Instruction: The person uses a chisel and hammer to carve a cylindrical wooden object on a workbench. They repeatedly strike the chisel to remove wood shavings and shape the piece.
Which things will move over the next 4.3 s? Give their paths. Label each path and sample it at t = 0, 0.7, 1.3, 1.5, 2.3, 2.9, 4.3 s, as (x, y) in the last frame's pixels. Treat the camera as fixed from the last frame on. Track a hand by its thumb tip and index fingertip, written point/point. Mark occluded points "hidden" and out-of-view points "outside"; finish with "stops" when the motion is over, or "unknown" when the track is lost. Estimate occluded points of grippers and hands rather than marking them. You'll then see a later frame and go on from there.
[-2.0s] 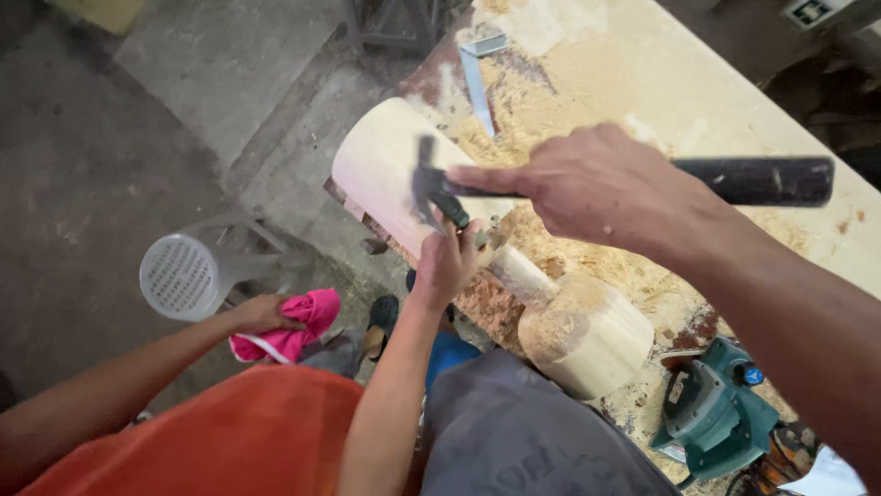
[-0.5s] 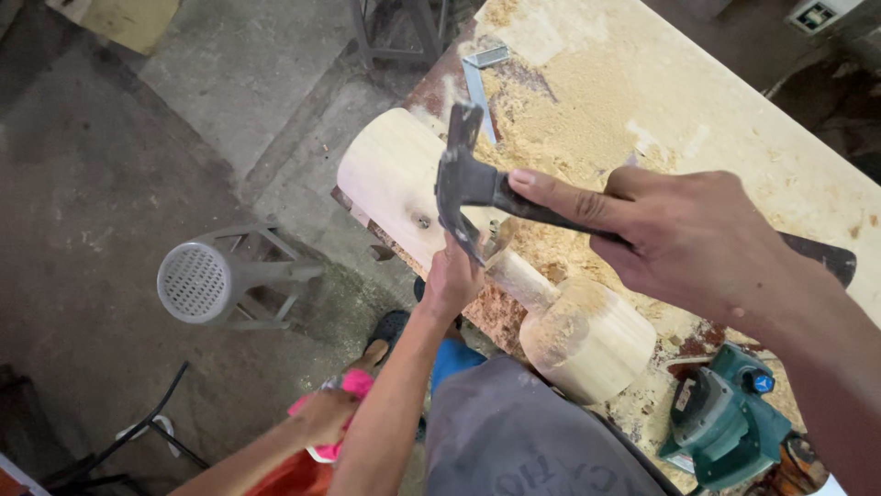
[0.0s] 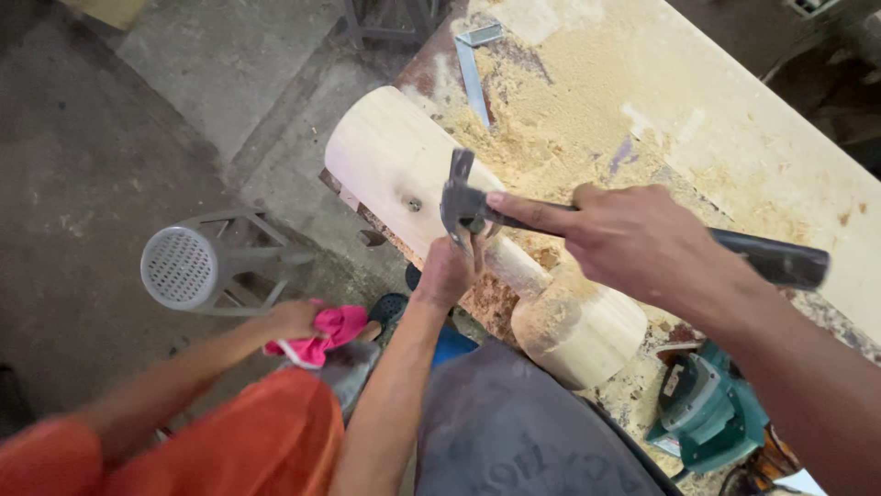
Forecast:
black claw hammer: (592, 226) (580, 248) (643, 225) (644, 252) (511, 158) (536, 183) (563, 231)
dark-handled chisel: (468, 241) (490, 278) (509, 313) (455, 229) (430, 205) (446, 220) (440, 236)
left hand: (484, 237)/(476, 222) (488, 248)/(483, 237) (519, 295)/(521, 286) (472, 235)/(469, 227) (446, 211)/(439, 199) (453, 223)/(426, 193) (458, 233)/(445, 213)
right hand: (573, 232)/(499, 198) (571, 250)/(502, 220) (633, 254)/(618, 187) (641, 273)/(590, 207) (521, 185)/(434, 118) (526, 185)/(441, 188) (535, 231)/(436, 217)

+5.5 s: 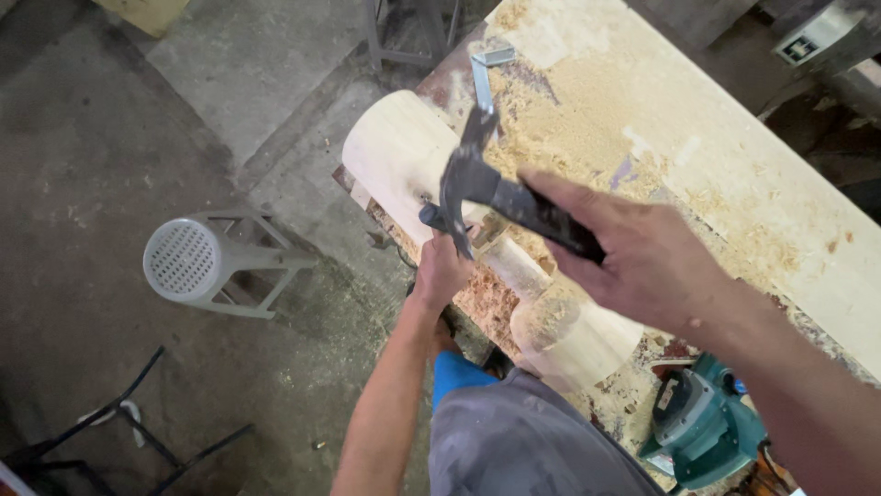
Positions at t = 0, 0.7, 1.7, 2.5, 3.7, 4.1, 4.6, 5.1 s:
black claw hammer: (571, 231) (523, 203) (576, 254) (597, 257) (586, 177) (590, 135) (590, 193) (574, 174)
dark-handled chisel: (443, 223) (448, 230) hidden hidden (478, 206) (456, 192) (467, 202) (463, 208)
left hand: (467, 239)/(458, 212) (466, 233)/(455, 221) (471, 246)/(460, 223) (474, 242)/(476, 223) (483, 216)/(472, 189) (475, 195)/(464, 169) (472, 227)/(459, 178) (470, 217)/(457, 201)
right hand: (552, 256)/(530, 169) (526, 229)/(470, 172) (559, 257)/(491, 243) (567, 258)/(555, 238) (589, 200)/(591, 176) (594, 175)/(601, 142) (566, 186)/(558, 168) (564, 187)/(558, 167)

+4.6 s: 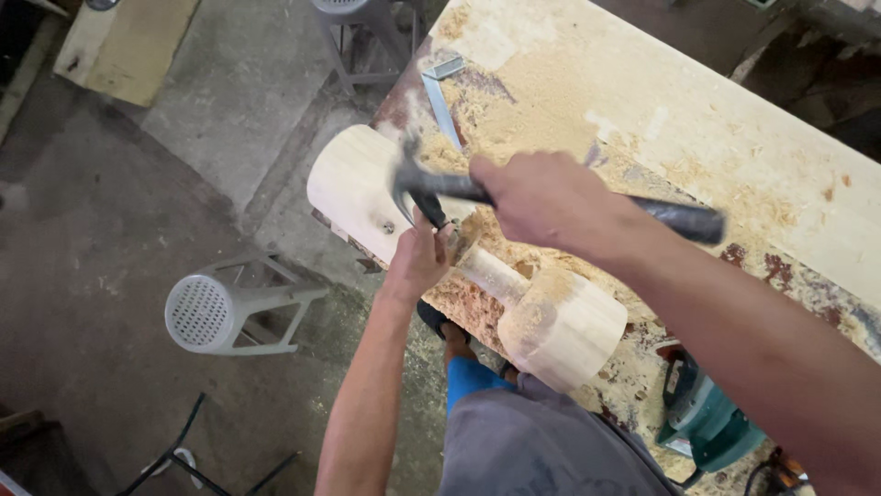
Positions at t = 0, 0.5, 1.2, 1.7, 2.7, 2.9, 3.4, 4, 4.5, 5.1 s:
black claw hammer: (530, 198) (513, 182) (526, 229) (561, 254) (566, 258) (560, 273) (544, 278) (546, 283) (548, 284) (544, 270)
dark-handled chisel: (436, 220) (438, 224) hidden hidden (417, 247) (428, 246) hidden hidden hidden (422, 266)
left hand: (447, 243)/(423, 199) (446, 232)/(430, 219) (451, 255)/(455, 242) (448, 246)/(436, 234) (436, 252)/(433, 255) (448, 265)/(445, 256) (461, 255)/(464, 249) (473, 252)/(477, 241) (461, 265)/(460, 230) (447, 272)/(451, 255)
right hand: (503, 199)/(493, 181) (505, 198)/(497, 178) (513, 249)/(519, 228) (536, 247)/(531, 231) (561, 275)/(566, 255) (554, 276)/(556, 263) (533, 280)/(524, 256) (543, 293)/(535, 268) (543, 295)/(541, 273) (542, 288)/(537, 263)

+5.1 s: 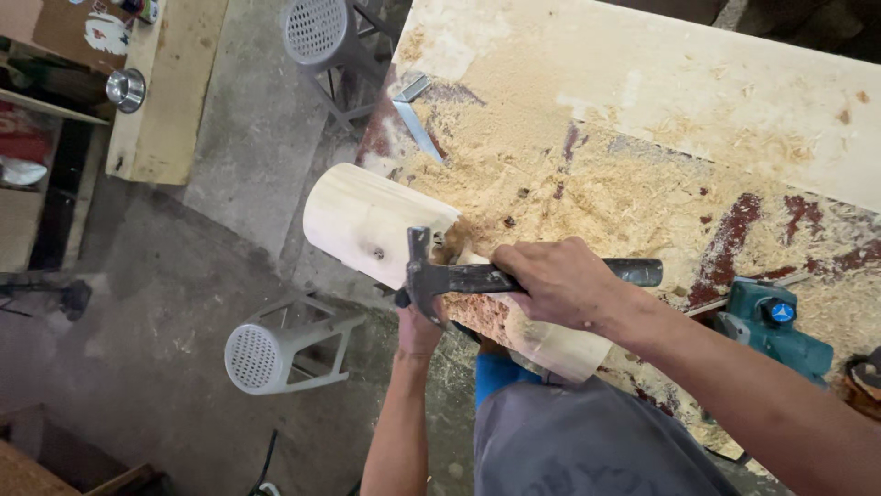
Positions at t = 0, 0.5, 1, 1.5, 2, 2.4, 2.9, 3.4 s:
black claw hammer: (512, 277) (525, 276) (488, 304) (526, 280) (501, 295) (513, 294) (561, 271) (538, 268)
dark-handled chisel: (412, 291) (423, 289) (434, 287) (453, 298) (476, 312) (460, 331) (481, 324) (431, 282)
left hand: (438, 291)/(437, 274) (445, 289)/(442, 275) (443, 280)/(435, 267) (432, 301)/(410, 274) (457, 283)/(448, 274) (453, 296)/(415, 259) (480, 314)/(478, 303) (447, 281)/(448, 246)
right hand: (513, 295)/(504, 271) (491, 292)/(479, 279) (480, 302)/(466, 291) (487, 291)/(487, 282) (506, 303)/(492, 286) (523, 301)/(504, 284) (540, 276)/(539, 267) (529, 275)/(529, 263)

